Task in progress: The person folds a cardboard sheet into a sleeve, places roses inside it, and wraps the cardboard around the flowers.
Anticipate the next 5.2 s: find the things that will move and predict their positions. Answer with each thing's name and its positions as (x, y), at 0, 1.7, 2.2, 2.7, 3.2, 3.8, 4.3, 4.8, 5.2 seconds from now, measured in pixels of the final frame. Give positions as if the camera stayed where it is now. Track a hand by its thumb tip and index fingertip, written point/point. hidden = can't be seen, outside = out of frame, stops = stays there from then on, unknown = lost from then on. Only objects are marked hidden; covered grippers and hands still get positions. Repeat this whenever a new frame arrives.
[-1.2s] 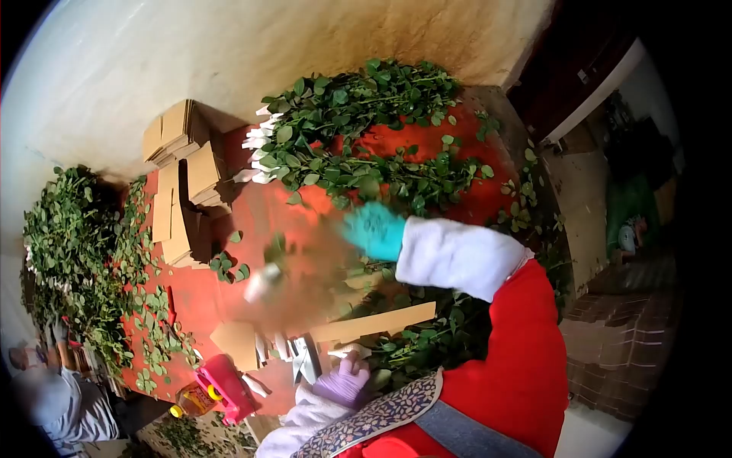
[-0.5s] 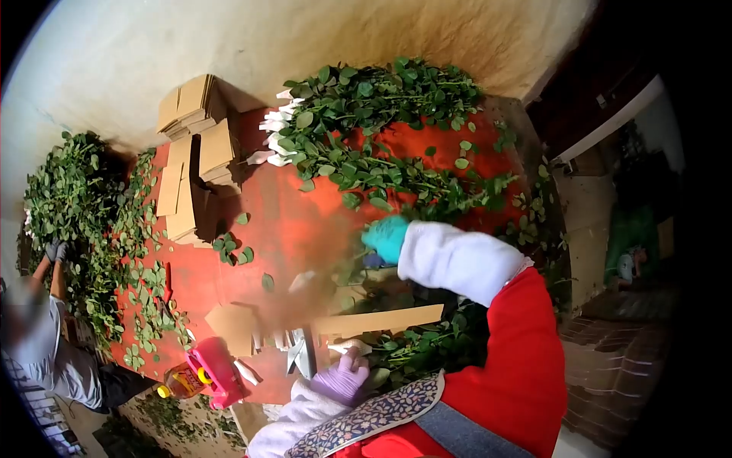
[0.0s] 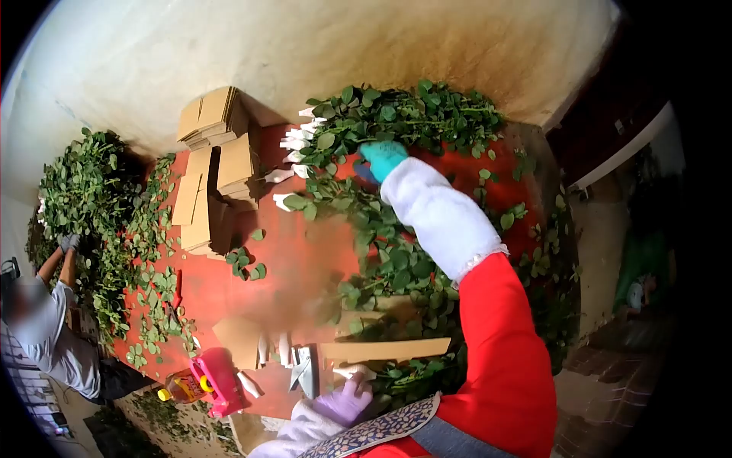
long-stemmed pale rose: (372, 289) (372, 289) (345, 316) (379, 282) (587, 129) (357, 244) (397, 220) (388, 198) (398, 363)
bunch of leafy roses with white bud nets: (395, 120) (395, 220) (407, 228) stops
left hand: (358, 395)/(367, 388) (359, 389)/(367, 382) (368, 391)/(367, 374) (359, 390)/(367, 383) (359, 388)/(367, 381) (362, 395)/(369, 383) (361, 399)/(367, 386) (368, 408)/(368, 386) (358, 398)/(364, 379)
right hand: (372, 165)/(364, 153) (421, 208)/(415, 200) (354, 312)/(351, 308) (380, 280)/(375, 272) (614, 120)/(590, 67) (369, 239)/(370, 232) (416, 200)/(414, 189) (440, 193)/(418, 167) (441, 377)/(435, 355)

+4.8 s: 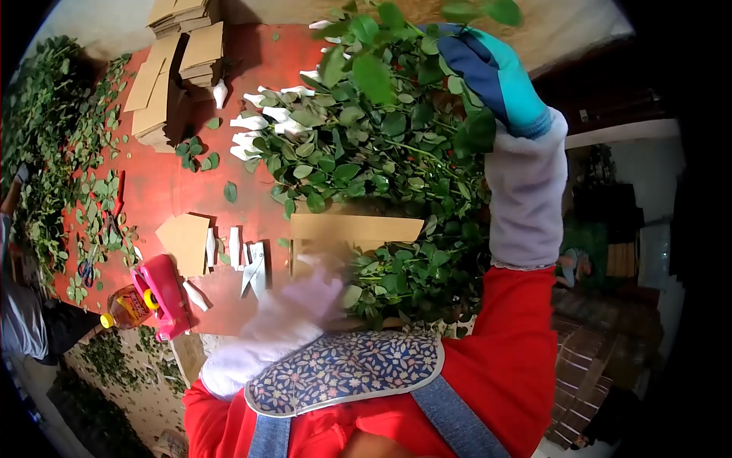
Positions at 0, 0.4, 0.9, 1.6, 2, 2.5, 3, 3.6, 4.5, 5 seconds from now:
long-stemmed pale rose: (412, 40) (374, 249) (371, 259) (371, 256) (368, 251) (363, 242) stops
white mesh bud sleeve: hidden hidden hidden hidden (320, 270) (320, 270) (320, 270) (320, 270) (265, 283) hidden
left hand: (338, 307)/(336, 280) (325, 296)/(331, 273) (331, 299)/(330, 267) (313, 283)/(321, 263) (302, 254)/(306, 246) (301, 251)/(292, 236) (308, 248)/(304, 244) (302, 274)/(300, 256) (251, 289)/(249, 286) (285, 307)/(283, 293)
right hand: (454, 53)/(436, 29) (418, 268)/(411, 244) (386, 269)/(382, 251) (354, 251)/(349, 239) (348, 243)/(343, 235) (351, 250)/(349, 236) (351, 258)/(340, 245) (344, 269)/(335, 257) (344, 280)/(347, 271) (368, 301)/(351, 288)

